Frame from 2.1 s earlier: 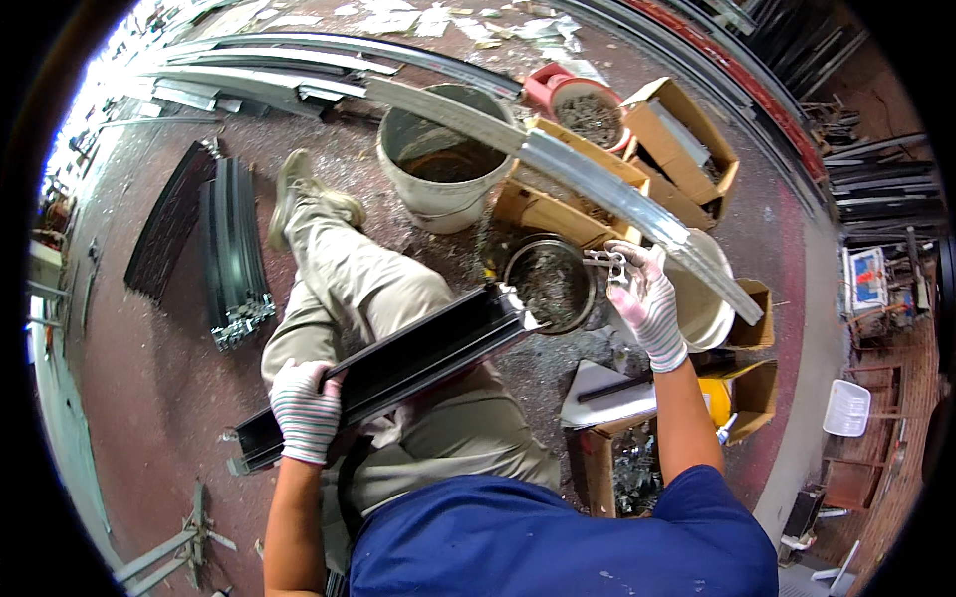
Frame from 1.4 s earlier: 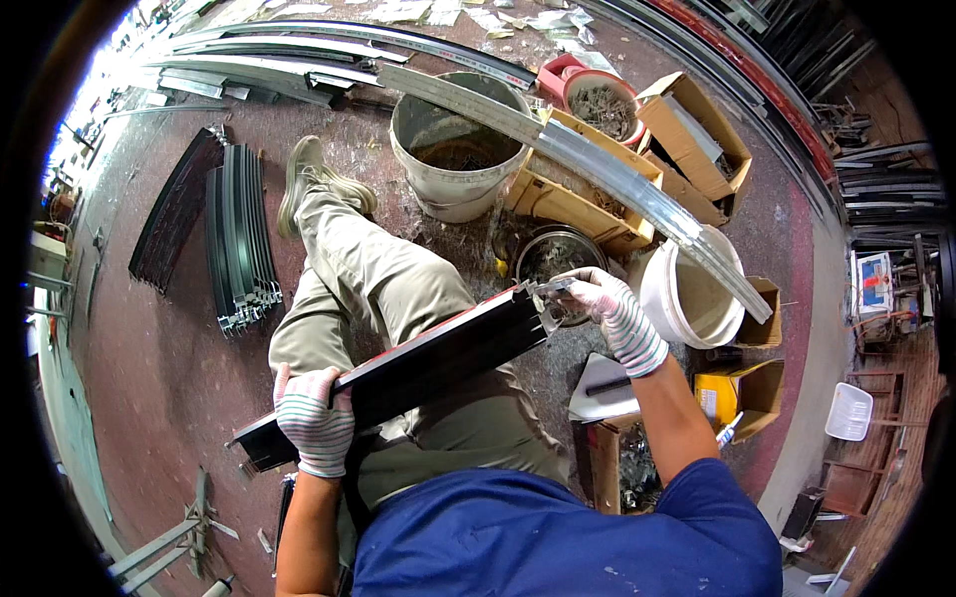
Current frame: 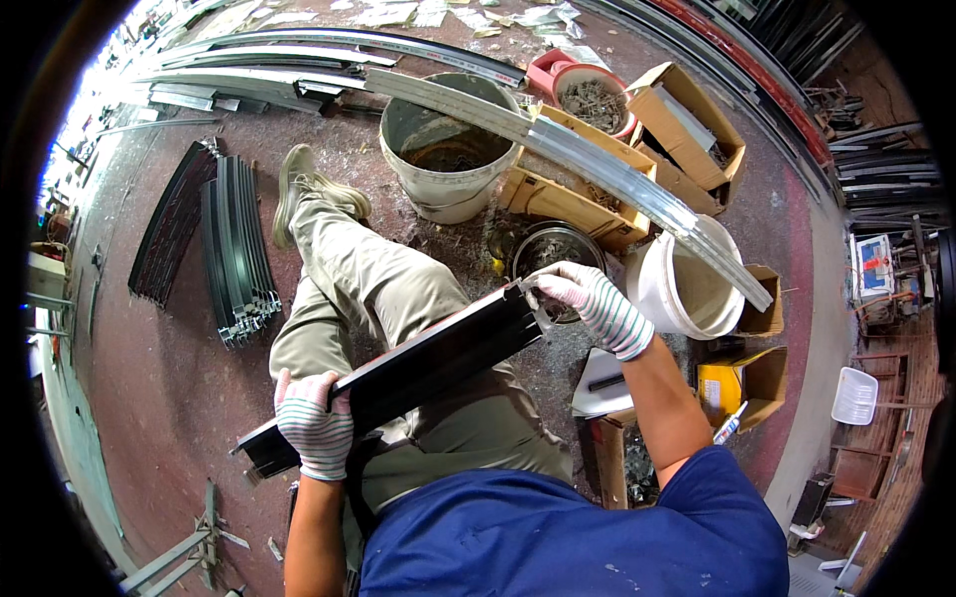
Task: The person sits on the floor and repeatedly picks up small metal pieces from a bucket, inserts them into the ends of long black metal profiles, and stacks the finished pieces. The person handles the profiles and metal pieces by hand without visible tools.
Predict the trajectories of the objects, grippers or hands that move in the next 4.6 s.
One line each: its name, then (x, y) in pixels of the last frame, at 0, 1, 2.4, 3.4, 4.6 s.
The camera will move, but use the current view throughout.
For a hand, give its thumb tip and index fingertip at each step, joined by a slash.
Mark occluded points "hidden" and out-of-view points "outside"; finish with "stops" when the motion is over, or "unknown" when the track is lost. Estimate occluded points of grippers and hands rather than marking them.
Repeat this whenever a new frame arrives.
black metal profile with red strip: (397, 379) (393, 366) (390, 372) (392, 371) (377, 375)
small flat metal plate: hidden (569, 138) (565, 295) (555, 302) hidden
left hand: (347, 383)/(335, 377) (354, 363)/(347, 367) (348, 368)/(339, 366) (348, 369)/(338, 366) (356, 369)/(350, 368)
right hand: (540, 283)/(530, 285) (543, 157)/(565, 125) (586, 287)/(569, 289) (584, 284)/(559, 289) (539, 292)/(548, 287)

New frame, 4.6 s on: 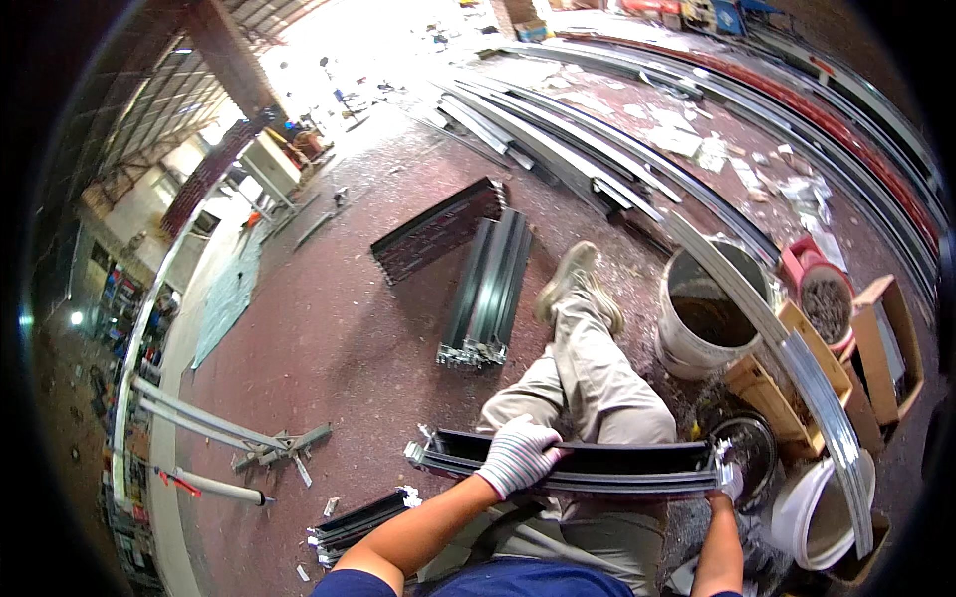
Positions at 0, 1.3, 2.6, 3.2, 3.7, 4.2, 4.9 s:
black metal profile with red strip: (571, 466) (605, 474) (525, 471) (347, 473) (367, 577) outside (392, 595)
left hand: (559, 452)/(554, 448) (557, 443)/(549, 441) (595, 442)/(586, 439) (370, 455)/(365, 456) (391, 573)/(389, 573) outside/(422, 595) (430, 594)/(415, 595)
right hand: (713, 467)/(721, 466) (734, 491)/(730, 483) (735, 491)/(754, 468) (700, 441)/(716, 413) (691, 424)/(709, 393) (701, 410)/(703, 381) (710, 410)/(711, 382)

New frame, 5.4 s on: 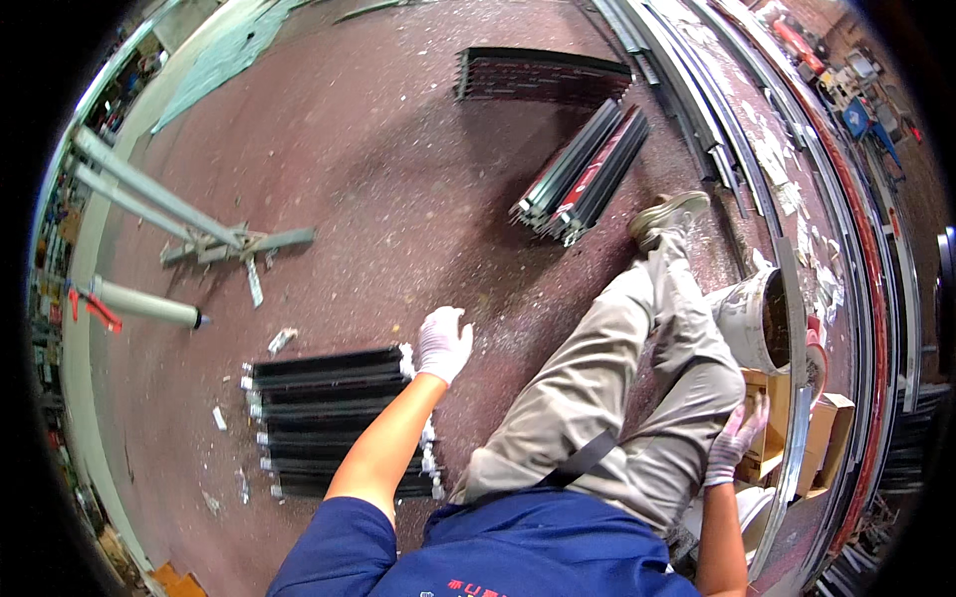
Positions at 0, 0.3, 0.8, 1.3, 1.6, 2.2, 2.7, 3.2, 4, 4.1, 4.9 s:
black metal profile with red strip: (605, 175) (605, 175) (606, 173) (507, 108) (464, 175) (624, 345) (632, 379) (639, 393) stops
left hand: (468, 327)/(460, 311) (584, 229)/(578, 207) (599, 198)/(591, 191) (548, 207)/(529, 205) (500, 267)/(473, 268) (616, 381)/(612, 377) (629, 408)/(627, 401) (619, 416)/(622, 409) stops
right hand: (741, 408)/(758, 394) (731, 412)/(748, 395) (723, 412)/(742, 398) (713, 403)/(725, 394) (685, 427)/(691, 428) (665, 446)/(669, 443) (709, 454)/(711, 449) (740, 474)/(747, 463) (728, 469)/(734, 462) (727, 469)/(734, 462) (771, 501)/(791, 502)

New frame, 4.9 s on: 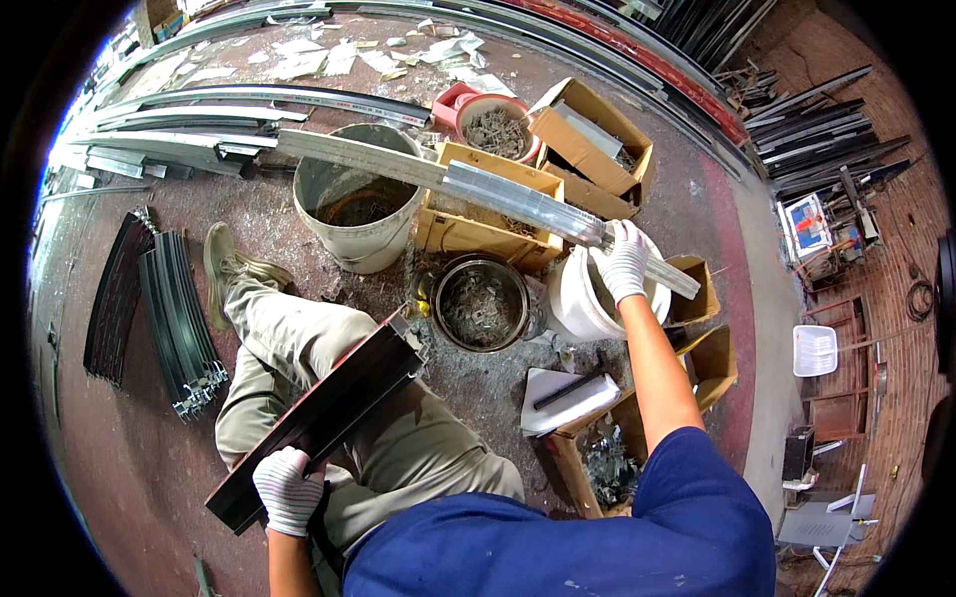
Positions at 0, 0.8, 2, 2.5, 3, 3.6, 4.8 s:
silver metal corner bracket: (597, 233) (609, 241) (437, 347) (433, 350) (436, 348) (437, 352) hidden
small flat metal plate: hidden hidden hidden hidden (457, 178) (493, 234) (413, 319)
right hand: (593, 249)/(613, 221) (598, 254)/(621, 228) (447, 351)/(437, 336) (482, 288)/(469, 282) (443, 190)/(457, 161) (501, 231)/(499, 230) (423, 314)/(420, 311)

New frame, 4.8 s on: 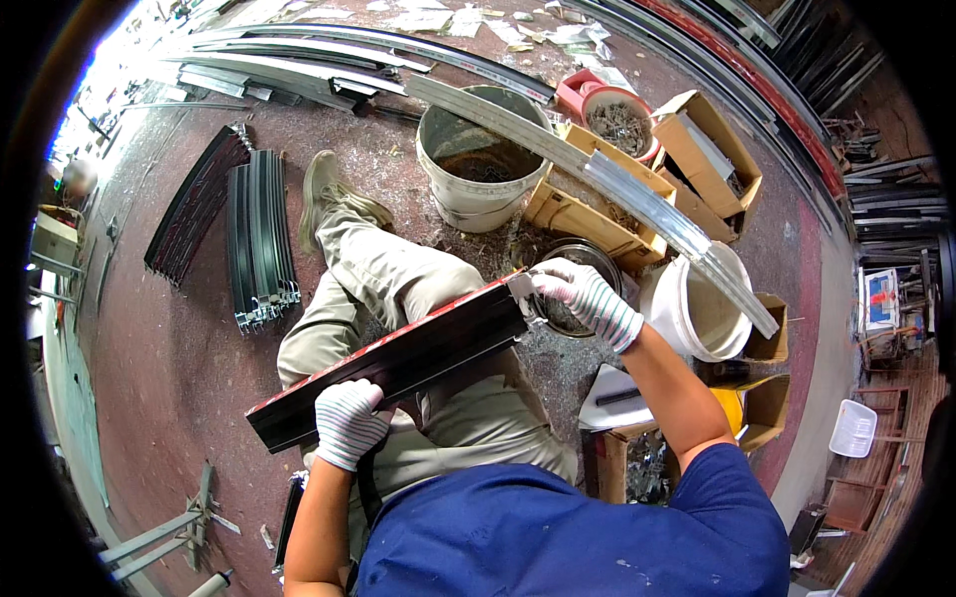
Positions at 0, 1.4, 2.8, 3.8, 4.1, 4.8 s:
black metal profile with red strip: (391, 366) (389, 366) (387, 368) (388, 354) (393, 348) (403, 337)
small metal clip: hidden hidden (548, 277) (504, 291) stops
left hand: (394, 403)/(373, 406) (401, 407)/(385, 401) (379, 418)/(360, 414) (361, 408)/(337, 404) (360, 402)/(336, 398) (361, 393)/(347, 390)
right hand: (535, 283)/(529, 280) (569, 306)/(571, 305) (557, 278)/(555, 262) (512, 290)/(508, 274) (505, 291)/(502, 277) (505, 296)/(503, 279)

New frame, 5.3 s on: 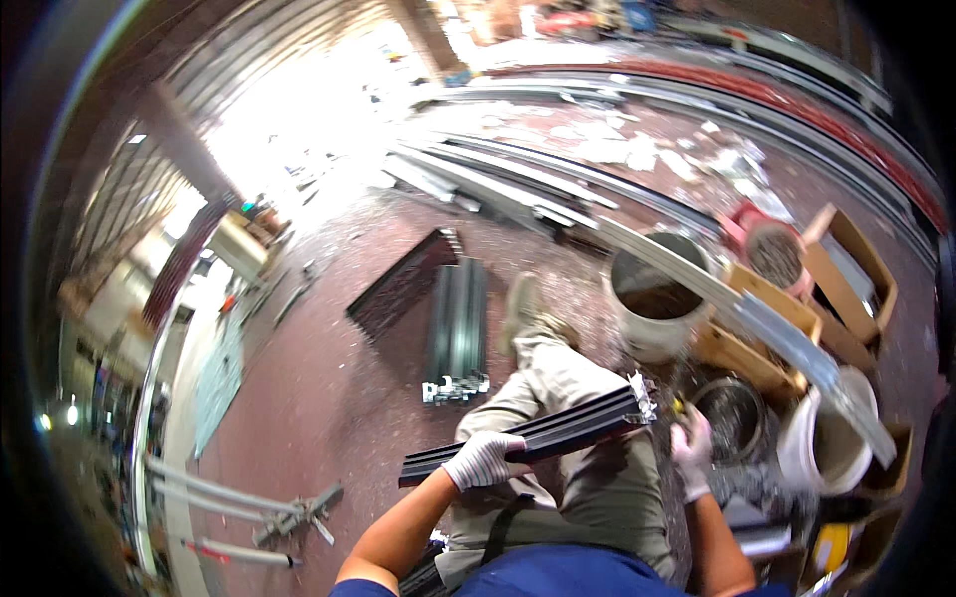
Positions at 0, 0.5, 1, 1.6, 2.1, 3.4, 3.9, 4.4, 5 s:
black metal profile with red strip: (530, 439) (281, 396) (450, 411) (540, 457) (554, 454) (575, 457) (570, 457) (562, 450) (562, 450)
small metal clip: hidden hidden hidden hidden hidden (728, 429) (718, 412) (602, 441) (600, 482)
left hand: (528, 467)/(523, 452) (269, 377)/(271, 380) (379, 407)/(400, 409) (539, 447)/(527, 428) (550, 440)/(534, 443) (537, 442)/(526, 442) (541, 442)/(529, 442) (592, 452)/(595, 447) (597, 476)/(606, 491)
right hand: (678, 428)/(688, 405) (707, 417)/(717, 399) (593, 427)/(591, 396) (617, 433)/(616, 407) (721, 403)/(726, 400) (731, 422)/(739, 409) (723, 411)/(732, 392) (606, 452)/(609, 425) (604, 488)/(595, 470)

